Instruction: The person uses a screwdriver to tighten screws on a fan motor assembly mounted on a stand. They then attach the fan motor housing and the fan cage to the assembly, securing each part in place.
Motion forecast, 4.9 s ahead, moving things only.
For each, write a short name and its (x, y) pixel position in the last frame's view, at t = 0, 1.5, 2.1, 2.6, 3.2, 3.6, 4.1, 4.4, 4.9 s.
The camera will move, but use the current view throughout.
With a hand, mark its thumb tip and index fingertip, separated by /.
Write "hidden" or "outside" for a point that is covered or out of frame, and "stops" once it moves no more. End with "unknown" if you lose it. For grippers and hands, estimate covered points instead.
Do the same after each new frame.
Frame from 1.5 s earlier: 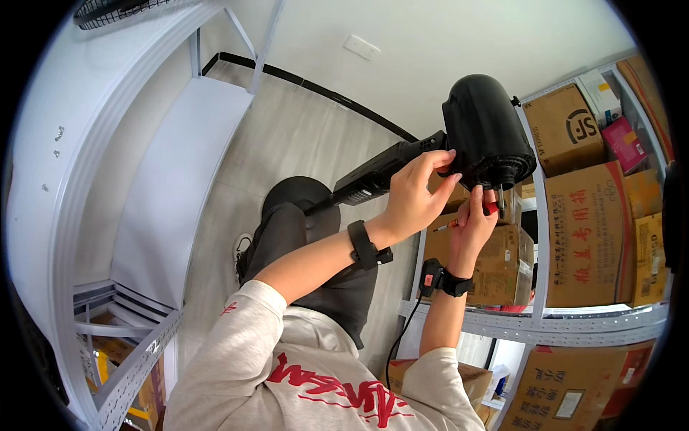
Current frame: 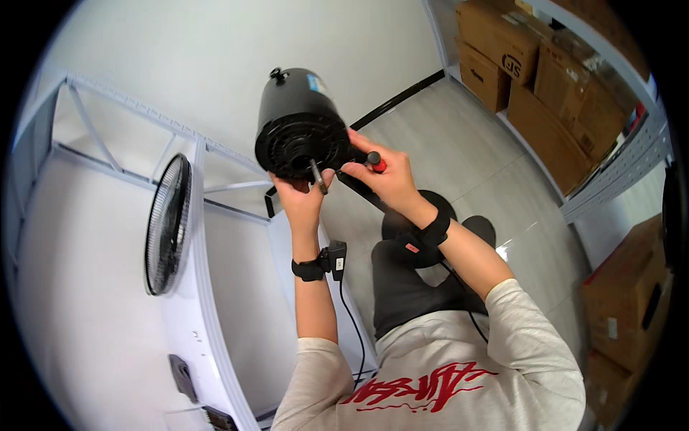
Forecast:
red and black screwdriver: (377, 165) (379, 148) (378, 130) (380, 133) (396, 129) (397, 146) (395, 166) (389, 150) (364, 156)
round black motor front cover: (303, 147) (301, 160) (312, 152) (316, 154) (340, 136) (338, 138) (318, 140) (309, 142) (298, 139)
left hand: (331, 171)/(282, 146) (334, 179)/(302, 148) (283, 153)/(261, 115) (277, 167)/(260, 115) (320, 164)/(278, 140) (316, 152)/(266, 114) (301, 141)/(267, 104) (282, 138)/(261, 97) (273, 103)/(269, 85)
right hand: (345, 168)/(346, 133) (351, 174)/(349, 118) (341, 149)/(336, 107) (344, 153)/(339, 106) (362, 129)/(356, 101) (370, 162)/(365, 139) (359, 157)/(363, 146) (354, 162)/(360, 148) (338, 164)/(355, 171)

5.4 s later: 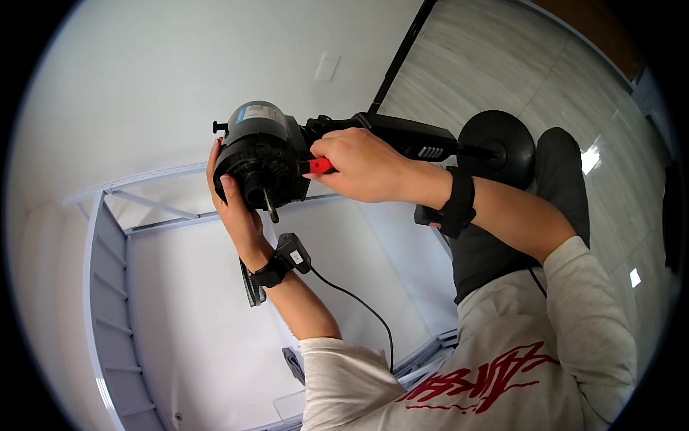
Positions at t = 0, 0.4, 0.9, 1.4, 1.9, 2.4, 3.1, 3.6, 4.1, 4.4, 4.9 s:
red and black screwdriver: (322, 166) (335, 144) (342, 158) (373, 155) (362, 155) (352, 157) (348, 148) (352, 157) (360, 158) (356, 166) (354, 154)
round black motor front cover: (259, 172) (262, 170) (267, 173) (293, 175) (286, 175) (287, 176) (282, 171) (281, 176) stops
left hand: (218, 172)/(218, 142) (219, 169)/(221, 142) (224, 169)/(223, 140) (286, 161)/(275, 129) (284, 166)/(280, 135) (286, 162)/(279, 126) (285, 162)/(278, 135) stops
right hand: (308, 178)/(326, 165) (306, 174)/(328, 157) (317, 172)/(308, 143) (345, 170)/(337, 144) (334, 164)/(324, 146) (332, 166)/(302, 133) (326, 166)/(301, 136) (325, 172)/(328, 151) (328, 169)/(330, 149) (331, 165)/(324, 149) (326, 173)/(330, 156)

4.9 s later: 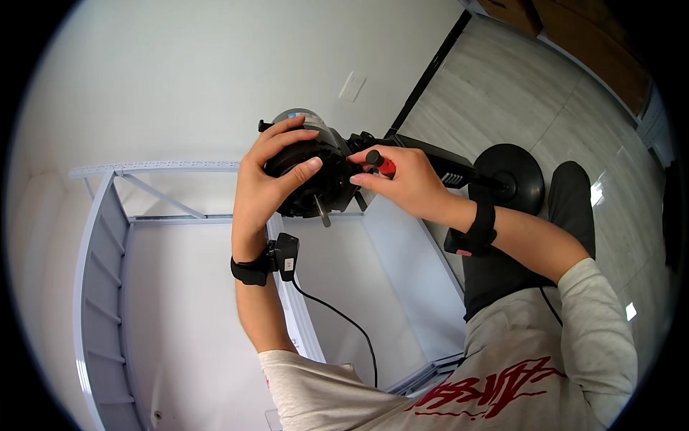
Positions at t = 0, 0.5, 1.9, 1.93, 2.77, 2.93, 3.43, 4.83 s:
red and black screwdriver: (384, 165) (392, 168) (385, 159) (386, 159) (385, 143) (372, 127) (367, 125) (366, 123)
round black motor front cover: (310, 178) (314, 173) (308, 176) (309, 176) (323, 170) (326, 168) (323, 166) (318, 169)
left hand: (318, 163)/(313, 136) (307, 160)/(300, 120) (284, 169)/(263, 132) (286, 171)/(263, 132) (304, 194)/(283, 186) (309, 195)/(290, 184) (308, 191)/(293, 184) (302, 186)/(266, 170)
right hand: (356, 180)/(360, 165) (363, 173)/(359, 153) (355, 167)/(356, 156) (356, 166)/(357, 155) (348, 156)/(345, 128) (335, 139)/(327, 112) (330, 131)/(319, 111) (333, 122)/(324, 110)

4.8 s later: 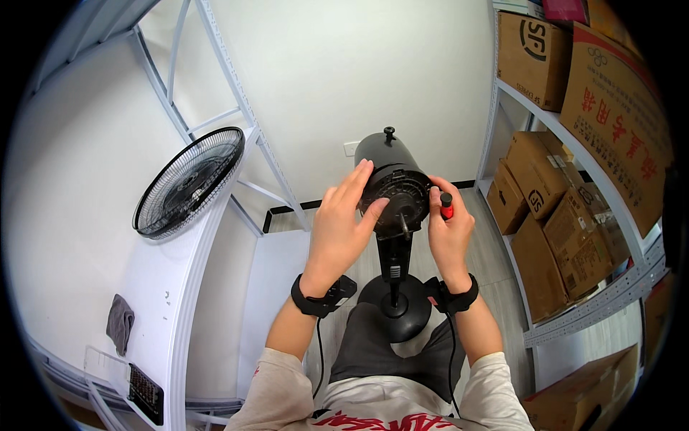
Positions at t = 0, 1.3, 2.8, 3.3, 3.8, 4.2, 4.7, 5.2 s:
red and black screwdriver: (447, 210) (439, 225) (434, 234) (432, 229) (434, 223) (435, 227) stops
left hand: (380, 200)/(372, 164) (380, 224)/(351, 183) (384, 231)/(350, 187) (382, 230)/(349, 184) (377, 226)/(345, 185) (377, 227)/(348, 186) (380, 226)/(356, 190) (380, 226)/(357, 193)
right hand: (432, 190)/(432, 178) (415, 217)/(427, 185) (410, 227)/(423, 191) (413, 228)/(416, 196) (406, 224)/(419, 191) (408, 222)/(428, 189) (409, 223)/(427, 198) (411, 220)/(419, 207)

